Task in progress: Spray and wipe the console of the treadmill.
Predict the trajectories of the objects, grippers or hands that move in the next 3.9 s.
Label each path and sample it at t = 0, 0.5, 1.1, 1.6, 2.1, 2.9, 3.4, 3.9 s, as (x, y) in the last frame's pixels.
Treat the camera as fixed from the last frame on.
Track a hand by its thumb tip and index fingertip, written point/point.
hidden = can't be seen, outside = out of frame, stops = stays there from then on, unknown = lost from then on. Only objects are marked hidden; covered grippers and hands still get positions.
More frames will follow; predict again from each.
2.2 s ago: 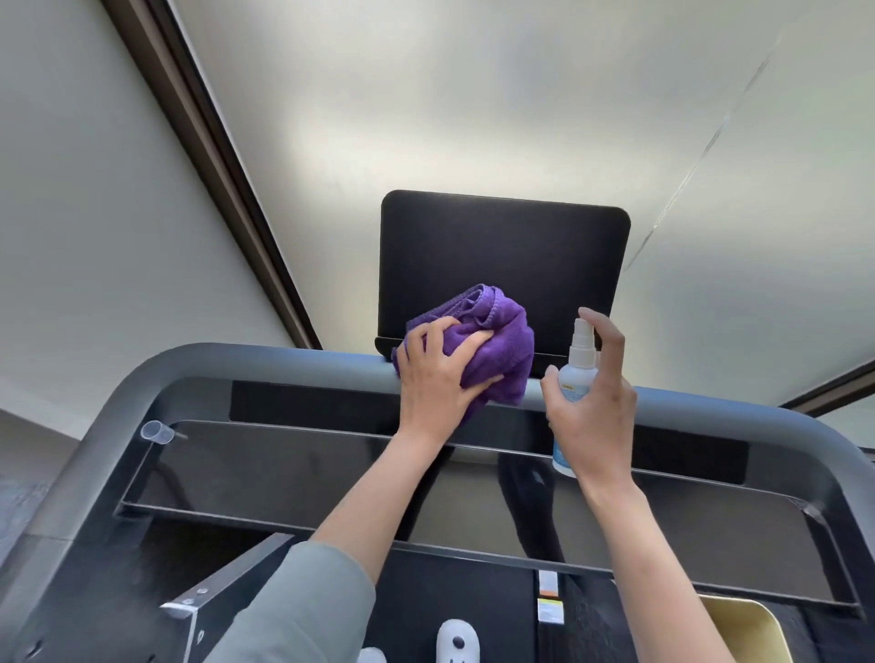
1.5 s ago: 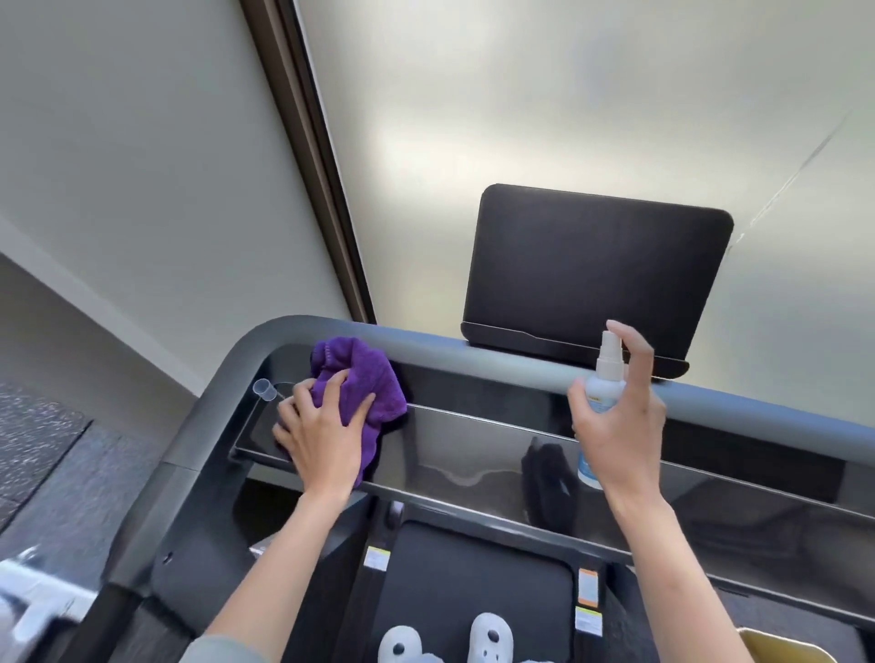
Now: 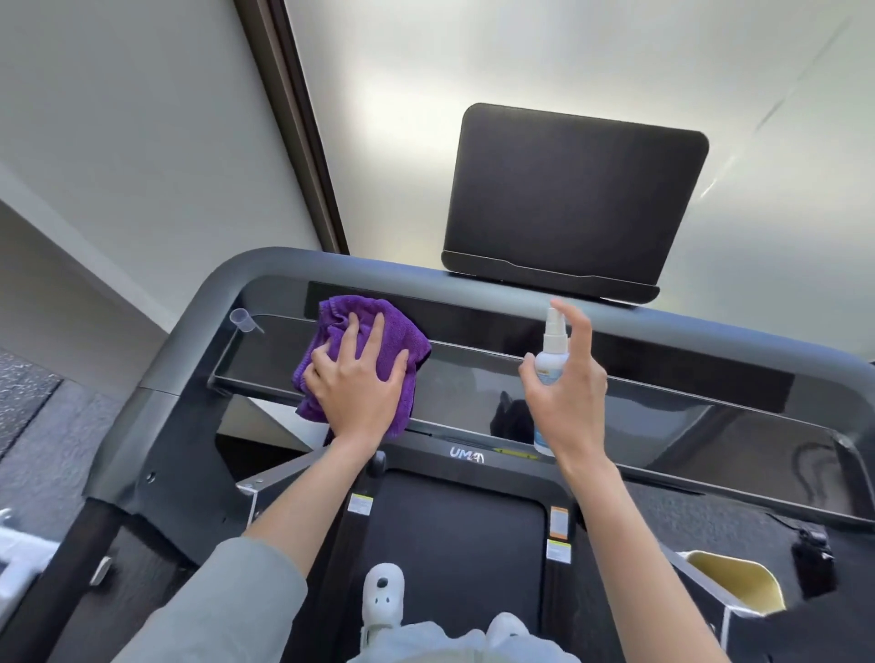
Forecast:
purple cleaning cloth: (362, 358) (484, 381) (667, 407) (802, 436) (810, 454) (810, 455) (807, 456) outside
small white spray bottle with blue label: (550, 379) (708, 431) (865, 504) outside outside outside outside outside
left hand: (402, 351)/(374, 316) (524, 375)/(497, 337) (717, 413)/(699, 363) (850, 466)/(861, 417) (847, 496)/(870, 456) (838, 498)/(865, 454) (815, 507)/(852, 451) outside
right hand: (530, 355)/(552, 302) (682, 403)/(723, 352) (832, 466)/outside outside outside outside outside outside

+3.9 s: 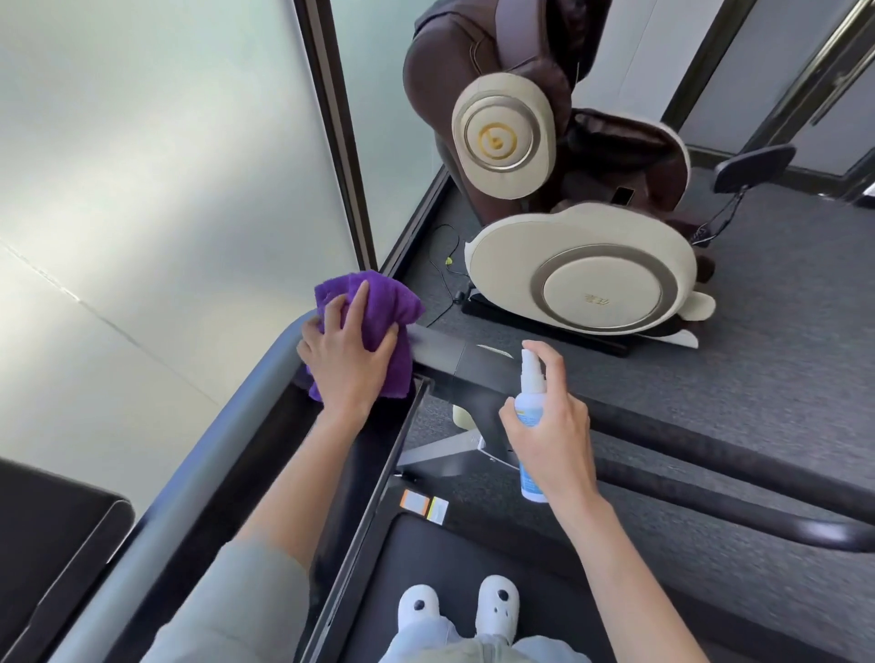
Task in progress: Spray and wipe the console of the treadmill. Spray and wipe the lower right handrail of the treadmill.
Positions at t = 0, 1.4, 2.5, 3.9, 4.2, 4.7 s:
purple cleaning cloth: (365, 328) (432, 352) (446, 383) (521, 443) (594, 508) (599, 541)
small white spray bottle with blue label: (532, 421) (560, 421) (600, 428) (726, 496) (777, 493) (728, 434)
left hand: (394, 324)/(362, 285) (488, 351)/(465, 317) (491, 376)/(476, 359) (543, 419)/(528, 383) (603, 472)/(576, 444) (597, 502)/(561, 480)
right hand: (508, 403)/(519, 349) (542, 399)/(563, 349) (578, 403)/(604, 353) (689, 464)/(718, 411) (732, 472)/(738, 426) (699, 428)/(687, 385)

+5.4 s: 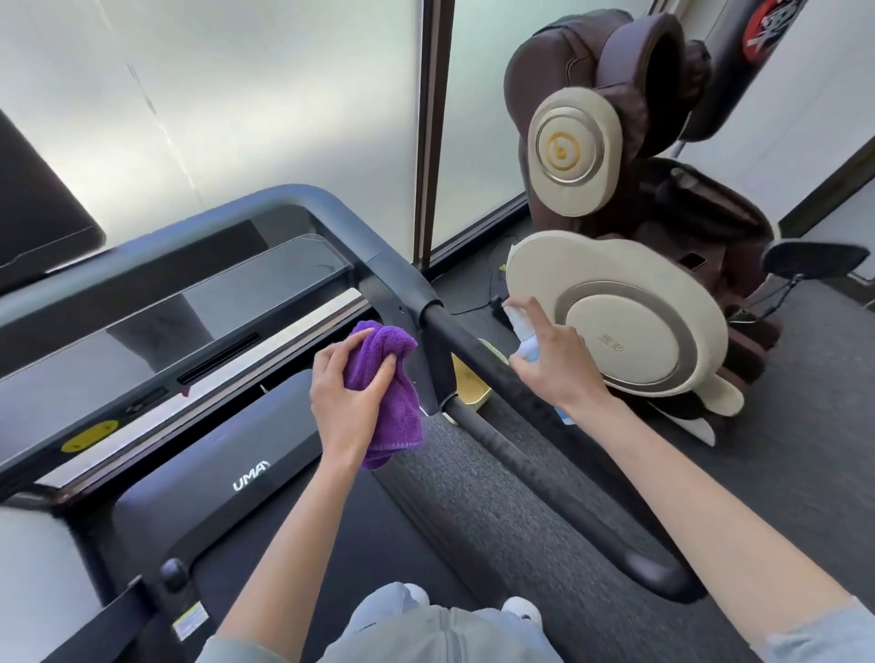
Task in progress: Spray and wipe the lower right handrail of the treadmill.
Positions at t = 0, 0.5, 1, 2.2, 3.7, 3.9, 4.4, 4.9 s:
purple cleaning cloth: (384, 390) (432, 424) (464, 449) (540, 499) (469, 343) (514, 388) (478, 357) (518, 392)
small white spray bottle with blue label: (535, 357) (607, 383) (631, 394) (748, 505) (668, 430) (676, 442) (674, 453) (696, 481)
left hand: (393, 357)/(371, 331) (437, 389)/(412, 366) (464, 411)/(440, 388) (538, 459)/(519, 439) (493, 338)/(449, 310) (539, 382)/(494, 346) (503, 346)/(464, 324) (545, 383)/(497, 352)
right hand: (519, 351)/(509, 304) (585, 375)/(576, 328) (612, 388)/(603, 341) (715, 500)/(709, 452) (631, 424)/(634, 371) (638, 434)/(642, 381) (639, 443)/(642, 390) (658, 462)/(666, 411)

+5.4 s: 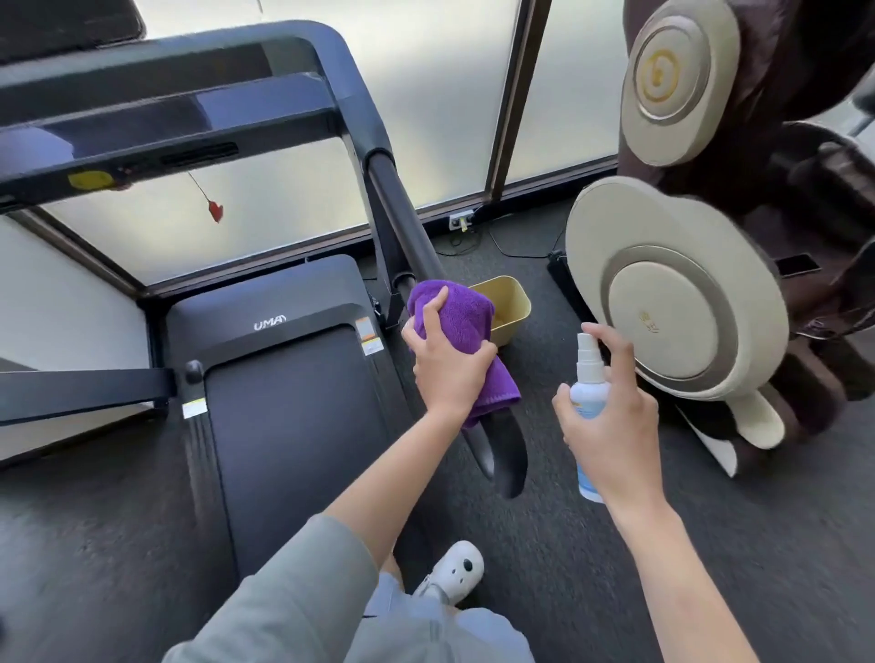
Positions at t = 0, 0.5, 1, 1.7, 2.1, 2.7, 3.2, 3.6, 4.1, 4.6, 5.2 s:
purple cleaning cloth: (461, 342) (434, 286) (482, 395) (426, 269) (395, 201) (427, 272) (453, 324) (464, 339) (487, 408) (481, 540) (519, 488)
small white spray bottle with blue label: (589, 413) (569, 388) (598, 390) (517, 336) (501, 289) (538, 357) (549, 412) (567, 399) (634, 505) (611, 488) (644, 496)
left hand: (488, 343)/(450, 291) (462, 267)/(415, 238) (525, 399)/(467, 339) (450, 257)/(408, 228) (412, 190)/(381, 165) (453, 272)/(403, 226) (480, 324)/(428, 274) (490, 334)/(437, 286) (516, 398)/(464, 364) (493, 530)/(424, 515) (529, 465)/(489, 476)
right hand: (560, 387)/(582, 330) (541, 368)/(560, 308) (570, 368)/(592, 314) (493, 324)/(505, 268) (481, 280)/(491, 219) (513, 338)/(527, 281) (520, 390)/(532, 332) (529, 382)/(538, 331) (599, 494)/(611, 470) (582, 478)/(595, 454) (610, 486)/(625, 459)

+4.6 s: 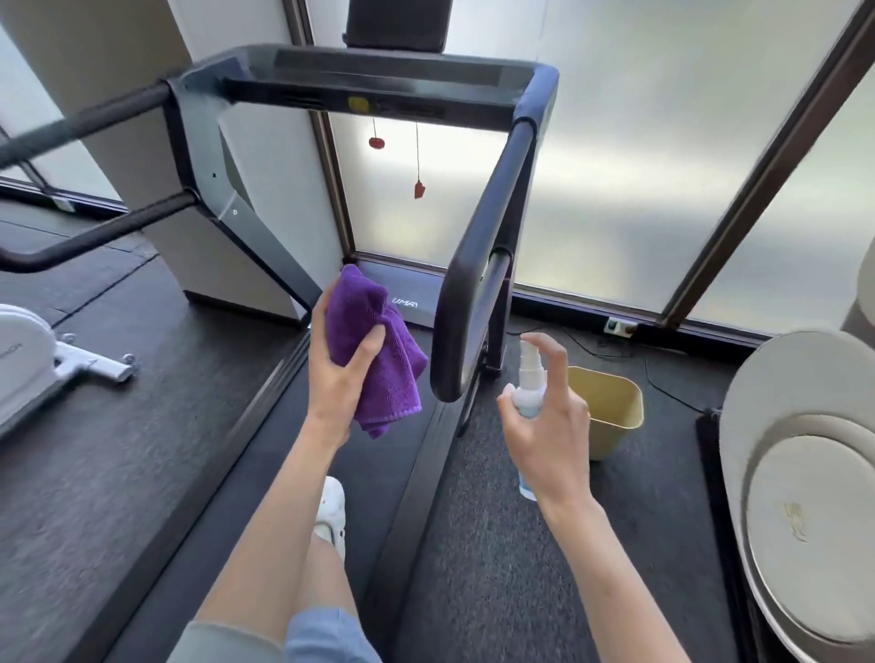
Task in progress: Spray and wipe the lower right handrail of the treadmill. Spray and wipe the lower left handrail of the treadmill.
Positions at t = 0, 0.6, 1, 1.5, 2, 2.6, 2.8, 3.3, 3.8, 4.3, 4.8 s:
purple cleaning cloth: (373, 350) (446, 375) (461, 297) (444, 364) (456, 340) (454, 315) (454, 284) (475, 229) (484, 207) (508, 158) (504, 187)
small white spray bottle with blue label: (529, 410) (561, 445) (571, 428) (547, 429) (561, 417) (549, 388) (551, 371) (602, 306) (584, 253) (584, 196) (586, 195)
left hand: (384, 327)/(348, 289) (473, 368)/(425, 329) (492, 288)/(451, 230) (469, 357)/(448, 319) (458, 332)/(459, 314) (476, 287)/(460, 281) (491, 253)/(469, 246) (520, 217)/(493, 198) (517, 202)/(507, 180) (540, 146)/(518, 145) (530, 174)/(507, 178)
right hand: (507, 387)/(525, 339) (532, 418)/(554, 364) (539, 398)/(567, 342) (519, 403)/(550, 349) (537, 388)/(573, 330) (527, 366)/(555, 309) (526, 351)/(556, 296) (571, 297)/(599, 244) (555, 248)/(575, 199) (560, 195)/(576, 154) (559, 198)/(566, 153)

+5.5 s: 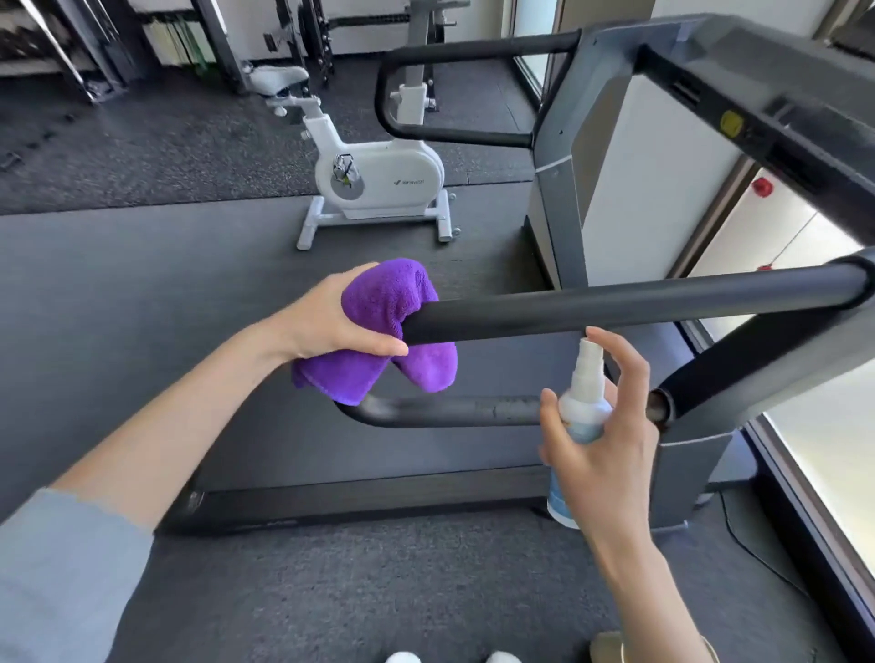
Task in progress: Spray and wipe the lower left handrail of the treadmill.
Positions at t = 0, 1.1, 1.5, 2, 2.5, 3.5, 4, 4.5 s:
purple cleaning cloth: (380, 328) (380, 417) (450, 414) (539, 418) (613, 425) (479, 487) (441, 475) (441, 414)
small white spray bottle with blue label: (580, 429) (537, 497) (601, 502) (697, 490) (751, 506) (595, 461) (546, 468) (598, 489)
left hand: (405, 353)/(414, 291) (380, 381)/(333, 398) (440, 381)/(426, 403) (528, 380)/(515, 400) (602, 382)/(588, 403) (465, 448)/(478, 455) (420, 439)/(427, 447) (444, 375)/(410, 416)
right hand: (546, 400)/(581, 343) (508, 468)/(528, 418) (567, 475)/(590, 428) (655, 466)/(687, 418) (705, 474)/(749, 427) (572, 444)/(583, 391) (527, 450)/(531, 401) (574, 470)/(583, 418)

